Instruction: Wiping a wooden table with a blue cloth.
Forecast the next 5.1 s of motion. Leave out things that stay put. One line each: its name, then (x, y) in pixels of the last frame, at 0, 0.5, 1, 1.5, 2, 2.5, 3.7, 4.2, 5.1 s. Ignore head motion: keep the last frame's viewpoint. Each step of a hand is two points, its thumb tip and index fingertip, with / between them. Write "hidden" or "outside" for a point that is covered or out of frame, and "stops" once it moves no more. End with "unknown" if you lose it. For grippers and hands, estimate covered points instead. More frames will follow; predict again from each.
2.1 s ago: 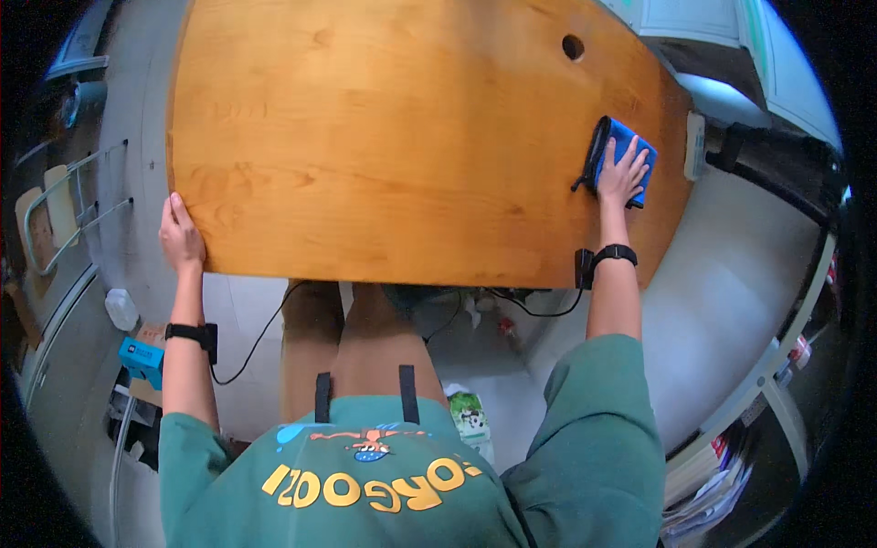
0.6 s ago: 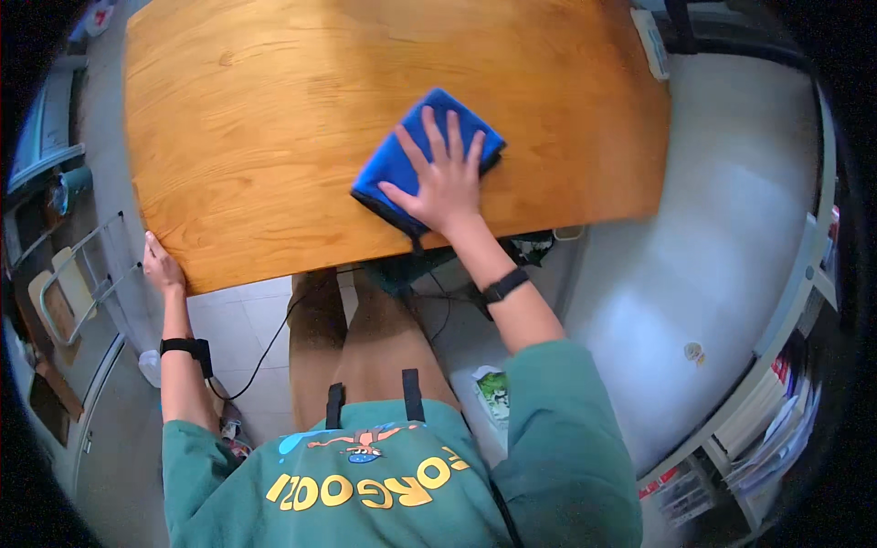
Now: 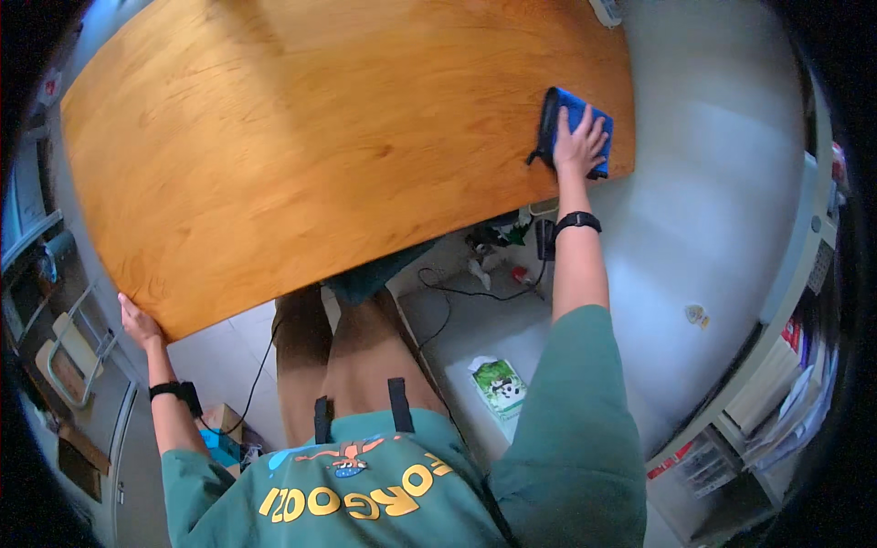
blue cloth with black trim: (575, 133) (551, 112) (519, 89) outside (543, 46) (603, 121) (305, 203) (162, 277) (92, 101)
left hand: (121, 294)/(126, 293) (118, 315)/(110, 308) (124, 311)/(124, 308) (130, 310)/(137, 307) (123, 312)/(124, 309) (121, 319)/(114, 309) (135, 280)/(144, 280) (130, 287)/(152, 274) (138, 282)/(159, 279)

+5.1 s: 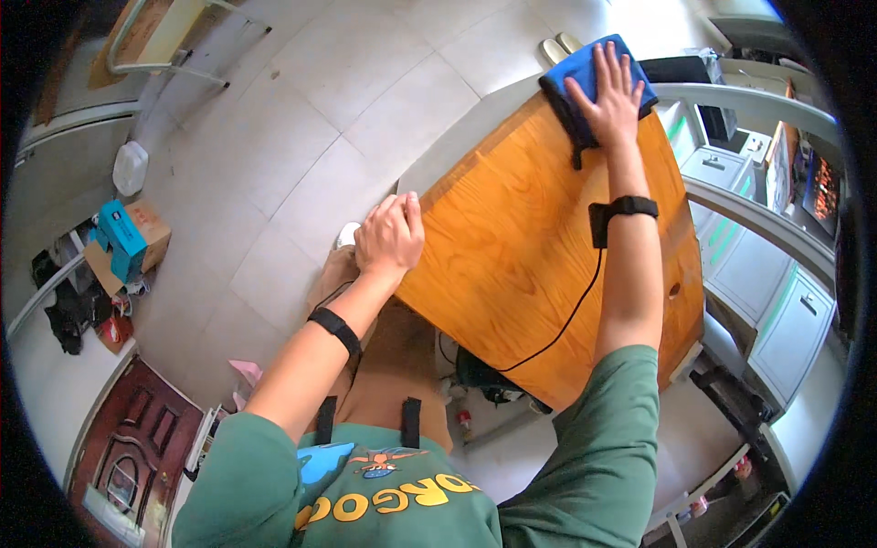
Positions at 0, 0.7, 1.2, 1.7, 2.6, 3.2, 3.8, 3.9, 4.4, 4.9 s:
blue cloth with black trim: (598, 90) (638, 181) (488, 285) (516, 226) (586, 221) (588, 222) (595, 231) (540, 289) (619, 269) (564, 313)
left hand: (413, 196)/(408, 210) (400, 188)/(393, 205) (450, 227)/(445, 193) (524, 277)/(553, 216) (584, 255)/(615, 213) (574, 261)/(604, 231) (578, 266)/(612, 237) (526, 325)/(557, 295) (604, 290)/(638, 269) (538, 338)/(572, 331)
right hand: (560, 86)/(596, 45) (616, 158)/(653, 139) (455, 302)/(469, 260) (582, 376)/(602, 374) stops

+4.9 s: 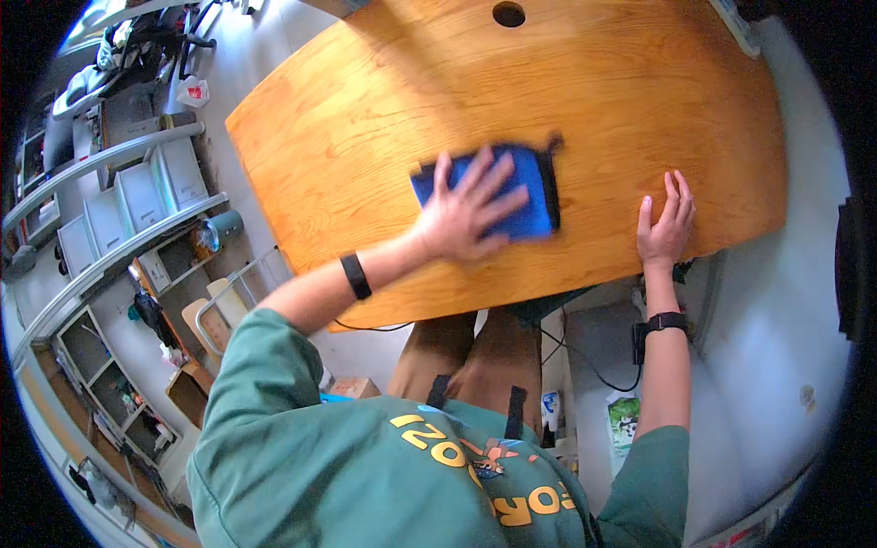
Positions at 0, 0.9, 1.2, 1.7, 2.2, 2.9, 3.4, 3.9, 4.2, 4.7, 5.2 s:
blue cloth with black trim: (488, 195) (480, 31) (568, 243) (575, 144) (523, 0) (649, 241) (764, 196) (657, 161) (776, 154) (618, 9) outside
left hand: (503, 241)/(524, 194) (514, 71)/(519, 24) (576, 296)/(603, 259) (588, 171)/(605, 133) (552, 16)/outside (607, 252)/(628, 238) (586, 294)/(603, 286) (562, 296)/(577, 286) (537, 288)/(554, 279) (501, 256)/(514, 240) (506, 241)/(520, 224)
right hand: (650, 196)/(669, 172) (643, 191)/(663, 166) (678, 227)/(689, 207) (597, 207)/(622, 170) (641, 284)/(662, 263) (617, 252)/(641, 215) (747, 182)/(771, 177) (619, 188)/(643, 129) (752, 128)/(778, 123) (577, 18)/outside (527, 15)/outside

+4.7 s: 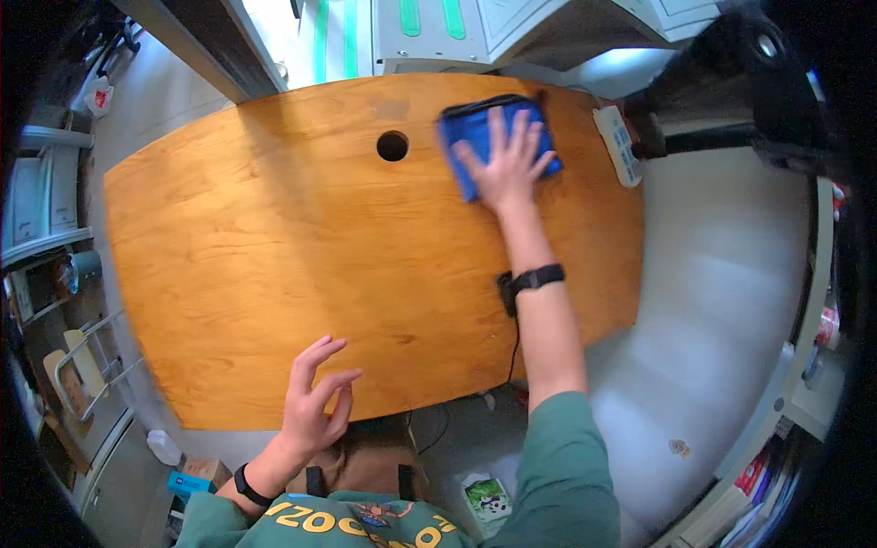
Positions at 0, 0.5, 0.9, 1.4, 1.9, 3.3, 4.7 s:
blue cloth with black trim: (497, 145) (452, 130) (596, 251) (522, 204) (596, 290) (548, 262) (304, 365)
left hand: (342, 386)/(355, 375) (348, 373)/(361, 362) (358, 380)/(370, 371) (371, 395)/(386, 385) (350, 410)/(362, 405) (399, 428)/(407, 417) (273, 475)/(269, 470)
right hand: (454, 150)/(497, 106) (407, 142)/(442, 94) (576, 240)/(606, 229) (481, 210)/(520, 171) (573, 276)/(605, 270) (512, 263)/(542, 234) (284, 377)/(288, 343)

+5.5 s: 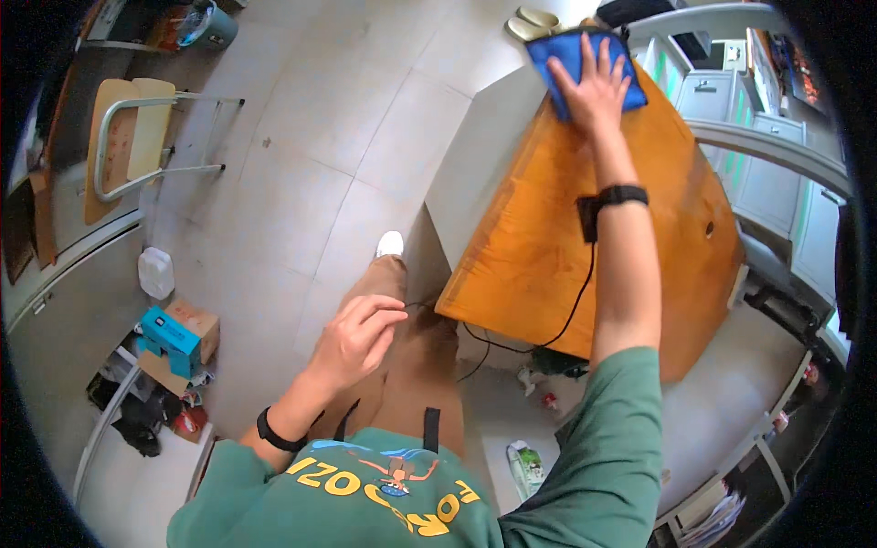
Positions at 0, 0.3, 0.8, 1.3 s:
blue cloth with black trim: (586, 73) (578, 108) (568, 254) (599, 123)
left hand: (389, 326)/(399, 317) (382, 315)/(393, 306) (445, 309)/(457, 301) (454, 337)/(465, 331)
right hand: (547, 65)/(584, 33) (537, 102)/(581, 69) (528, 243)/(580, 222) (564, 129)/(595, 87)

